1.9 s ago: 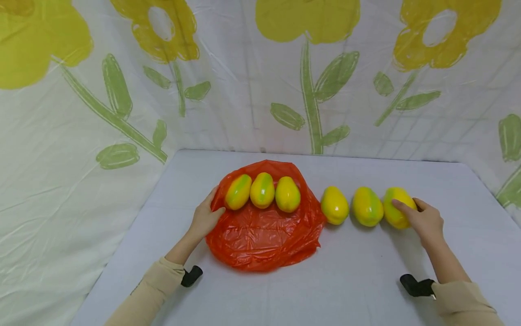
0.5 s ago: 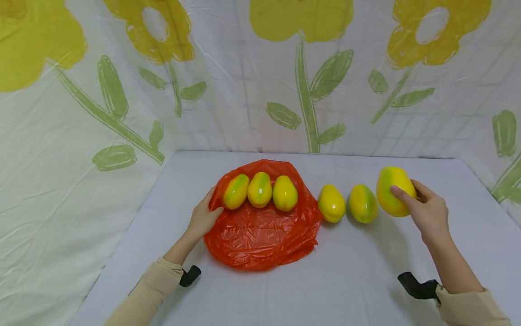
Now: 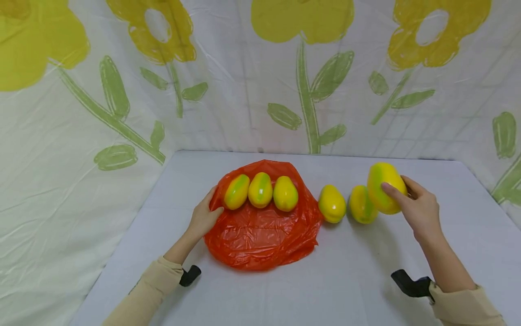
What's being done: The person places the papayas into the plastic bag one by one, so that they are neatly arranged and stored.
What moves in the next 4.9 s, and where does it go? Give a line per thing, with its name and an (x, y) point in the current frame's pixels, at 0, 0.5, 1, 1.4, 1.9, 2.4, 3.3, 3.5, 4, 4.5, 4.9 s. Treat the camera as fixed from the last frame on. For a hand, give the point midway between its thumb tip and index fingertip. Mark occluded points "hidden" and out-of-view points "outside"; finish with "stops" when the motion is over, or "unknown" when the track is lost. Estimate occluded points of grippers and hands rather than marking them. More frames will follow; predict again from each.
yellow-green papaya: (386, 188) (369, 187) (348, 190) (331, 193) (308, 198) (279, 210) (245, 225) (240, 228) (240, 231) (234, 230) (233, 229)
right hand: (391, 179) (373, 178) (351, 180) (333, 184) (309, 190) (279, 202) (243, 217) (240, 219) (240, 221) (232, 221) (231, 220)

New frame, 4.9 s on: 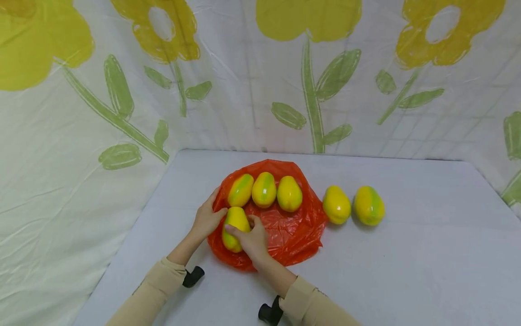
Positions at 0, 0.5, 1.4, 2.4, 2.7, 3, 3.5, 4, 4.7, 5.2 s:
right hand: (234, 220) (232, 224) (257, 211) (316, 194) (335, 189) (359, 180) (375, 183) (371, 190) (367, 198) (368, 199)

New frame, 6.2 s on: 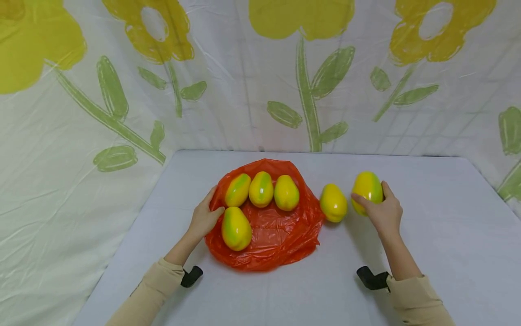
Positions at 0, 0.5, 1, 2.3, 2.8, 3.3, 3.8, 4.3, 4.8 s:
yellow-green papaya: (367, 193) (357, 191) (340, 192) (296, 213) (277, 222) (267, 227) (264, 226) stops
right hand: (368, 188) (356, 187) (340, 188) (292, 208) (272, 216) (263, 220) (259, 221) (259, 220) (262, 217)

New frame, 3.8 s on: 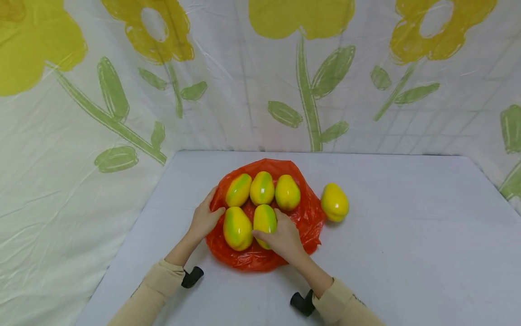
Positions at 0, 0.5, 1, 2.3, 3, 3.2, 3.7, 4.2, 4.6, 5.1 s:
yellow papaya: (335, 202) (335, 202) (335, 202) (335, 202) (333, 202) (333, 202) (333, 202) (334, 200) (339, 195) (342, 185)
right hand: (260, 221) (260, 220) (263, 217) (339, 196) (332, 198) (333, 198) (332, 199) (334, 197) (339, 191) (342, 179)

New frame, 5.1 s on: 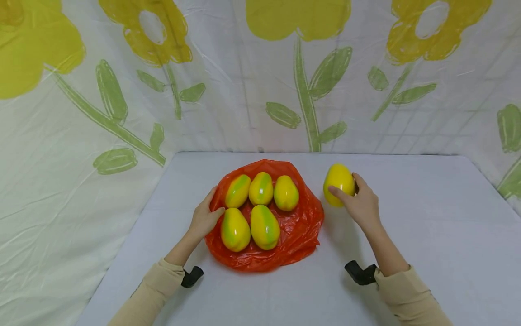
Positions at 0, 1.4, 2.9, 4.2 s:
yellow papaya: (339, 185) (297, 186) (288, 221) (290, 224)
right hand: (340, 180) (296, 182) (285, 216) (285, 221)

